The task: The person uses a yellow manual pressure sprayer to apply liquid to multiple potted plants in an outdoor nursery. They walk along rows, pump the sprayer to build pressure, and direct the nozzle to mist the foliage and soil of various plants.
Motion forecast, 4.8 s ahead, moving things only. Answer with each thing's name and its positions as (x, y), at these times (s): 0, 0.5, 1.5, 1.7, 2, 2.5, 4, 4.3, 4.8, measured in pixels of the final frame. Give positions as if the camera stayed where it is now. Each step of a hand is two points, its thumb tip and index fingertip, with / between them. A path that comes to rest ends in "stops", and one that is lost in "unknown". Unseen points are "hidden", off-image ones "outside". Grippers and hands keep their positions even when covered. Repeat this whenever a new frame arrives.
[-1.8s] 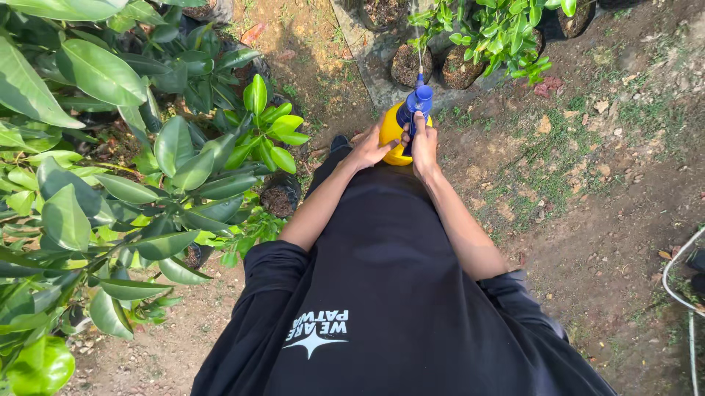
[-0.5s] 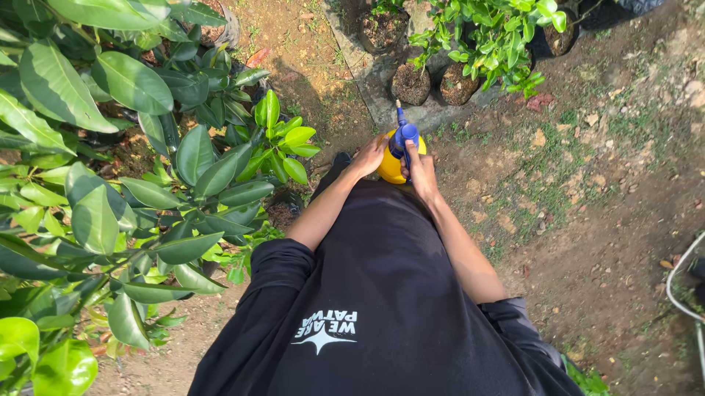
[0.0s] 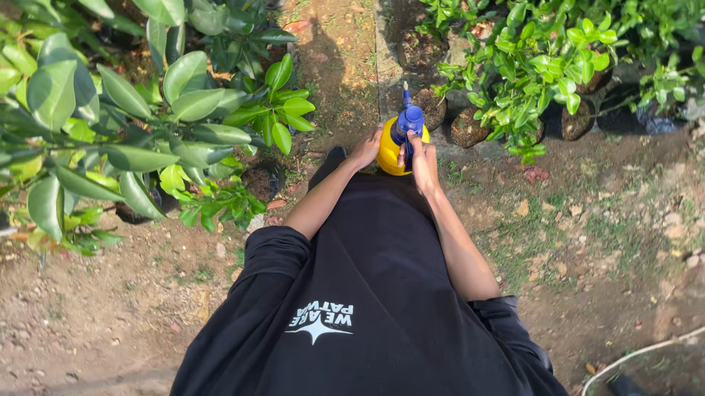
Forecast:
yellow pressure sprayer with blue top: (403, 140) (438, 141) (458, 158) (458, 150) (441, 139) (389, 162) (332, 166) (336, 160) (380, 90)
left hand: (386, 117)/(390, 121) (452, 126)/(434, 123) (479, 109)/(453, 138) (509, 104)/(461, 136) (458, 79)/(422, 125) (433, 111)/(393, 138) (339, 106)/(316, 147) (341, 94)/(329, 129) (347, 76)/(354, 85)
right hand: (413, 132)/(402, 155) (430, 143)/(430, 157) (442, 166)/(450, 175) (429, 156)/(438, 167) (412, 154)/(427, 165) (375, 170)/(388, 174) (326, 175)/(327, 180) (324, 176)/(329, 183) (375, 81)/(376, 109)

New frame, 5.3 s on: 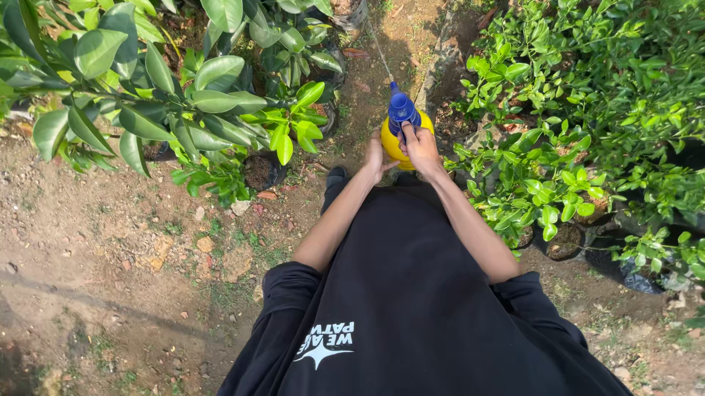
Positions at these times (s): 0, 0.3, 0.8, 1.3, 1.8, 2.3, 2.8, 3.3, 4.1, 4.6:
yellow pressure sprayer with blue top: (405, 130) (426, 131) (437, 130) (437, 131) (434, 132) (433, 133) (432, 139) stops
left hand: (378, 119)/(398, 123) (404, 135)/(397, 132) (412, 138)/(410, 134) (411, 134)/(409, 134) (410, 137)/(407, 134) (411, 141)/(406, 134) (411, 144)/(406, 138) (414, 150)/(409, 145) stops
right hand: (402, 120)/(398, 141) (424, 122)/(419, 143) (438, 122)/(432, 143) (438, 122)/(431, 143) (435, 123)/(428, 143) (436, 127)/(429, 147) (436, 130)/(428, 149) (438, 138)/(431, 157) stops

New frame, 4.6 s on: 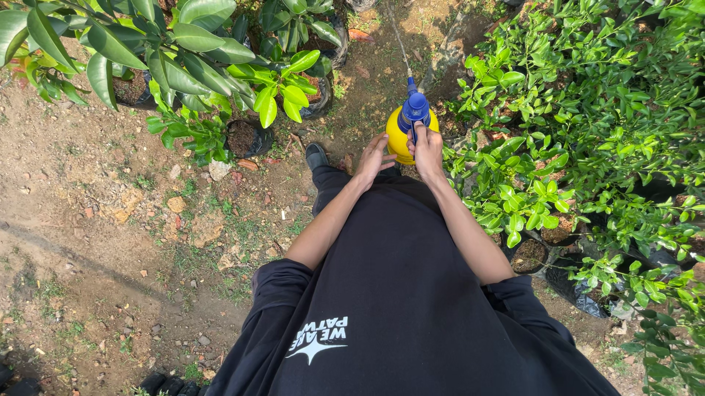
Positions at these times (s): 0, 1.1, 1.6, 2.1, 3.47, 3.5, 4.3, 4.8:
yellow pressure sprayer with blue top: (413, 128) (411, 124) (410, 124) (413, 120) (429, 127) (430, 126) (431, 130) (422, 133)
left hand: (389, 129)/(388, 124) (386, 126)/(385, 121) (385, 126)/(385, 121) (388, 122)/(388, 117) (406, 121)/(405, 116) (406, 121)/(405, 116) (412, 110)/(414, 110) (415, 63)/(434, 63)
right hand: (419, 121)/(408, 137) (417, 117)/(406, 133) (415, 117)/(406, 134) (420, 113)/(410, 130) (437, 121)/(428, 140) (437, 121)/(427, 140) (435, 123)/(424, 144) (428, 134)/(420, 155)

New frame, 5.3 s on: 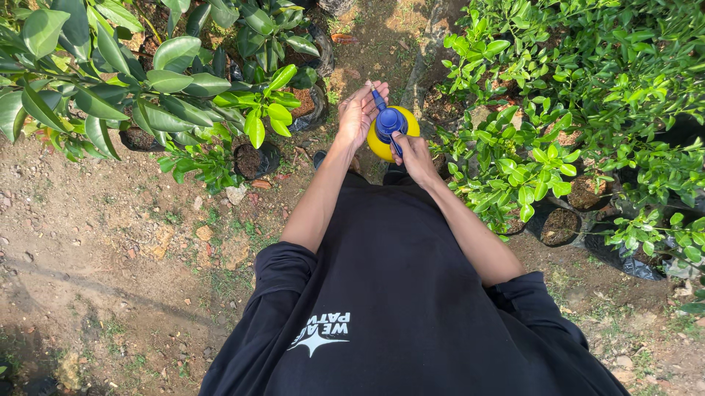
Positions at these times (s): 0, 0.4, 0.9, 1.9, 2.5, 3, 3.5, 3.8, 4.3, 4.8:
yellow pressure sprayer with blue top: (392, 130) (405, 136) (405, 135) (414, 144) (411, 146) (404, 142) (393, 162) (387, 157) (375, 170) (373, 194)
left hand: (371, 70)/(384, 70) (419, 106)/(400, 116) (448, 64)/(412, 91) (419, 109)/(414, 111) (445, 87)/(412, 121) (462, 95)/(443, 126) (403, 101)/(398, 127) (382, 122)/(375, 145) (387, 116)/(367, 148) (355, 178)/(354, 198)
right hand: (395, 133)/(394, 154) (403, 134)/(399, 155) (418, 119)/(402, 148) (412, 134)/(405, 155) (421, 129)/(414, 161) (410, 149)/(413, 130) (394, 162)/(398, 175) (379, 171)/(390, 179) (364, 179)/(366, 178) (362, 220)/(368, 217)

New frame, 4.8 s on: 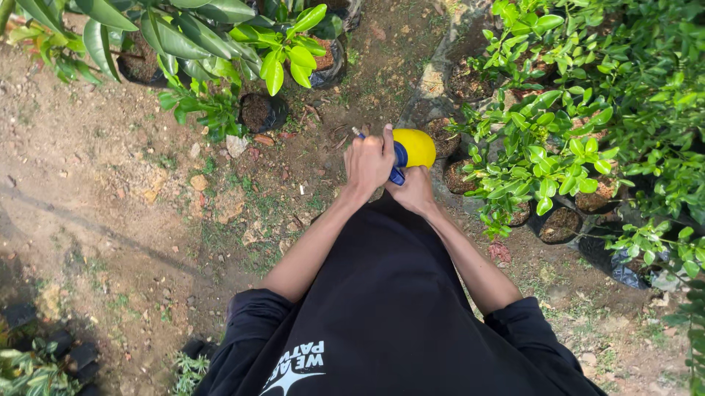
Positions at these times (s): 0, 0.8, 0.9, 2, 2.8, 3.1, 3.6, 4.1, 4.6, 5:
yellow pressure sprayer with blue top: (404, 151) (315, 271) (318, 280) (314, 318) (292, 316) (307, 310) (373, 232) (425, 178) (457, 151) (468, 141)
left hand: (390, 127)/(383, 151) (303, 259)/(302, 266) (314, 267)/(312, 273) (288, 389)/(281, 370) (277, 379)/(263, 370) (324, 293)/(313, 295) (335, 197)/(342, 192) (397, 182)/(400, 168) (424, 161)/(424, 147) (435, 151)/(434, 138)
right hand: (385, 179)/(391, 177) (312, 275)/(317, 274) (315, 284)/(319, 285) (317, 299)/(324, 300) (299, 302)/(309, 305) (307, 303)/(313, 310) (377, 227)/(372, 241) (440, 171)/(425, 188) (472, 148)/(457, 167) (483, 135)/(468, 155)

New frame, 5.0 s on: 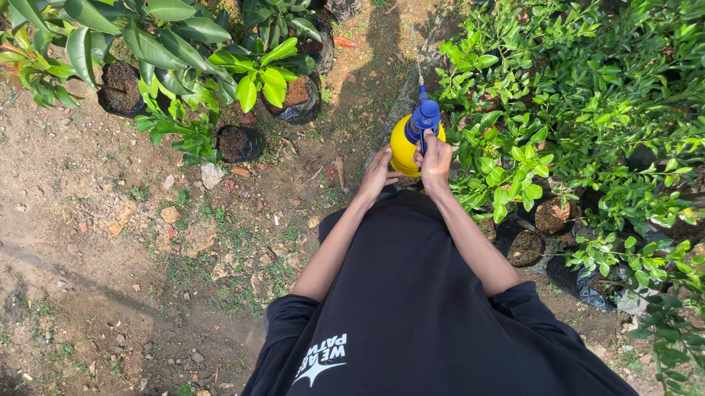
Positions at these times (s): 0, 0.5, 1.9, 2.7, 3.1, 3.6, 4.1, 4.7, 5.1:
yellow pressure sprayer with blue top: (418, 136) (424, 131) (425, 141) (423, 141) (418, 143) (403, 139) stops
left hand: (390, 144)/(391, 138) (395, 138)/(398, 133) (396, 146)/(400, 146) (389, 148)/(396, 147) (390, 150)/(394, 150) (383, 154)/(381, 150) stops
right hand: (429, 129)/(419, 148) (436, 121)/(425, 141) (437, 128)/(427, 147) (435, 125)/(425, 145) (425, 134)/(419, 155) (415, 135)/(409, 155) stops

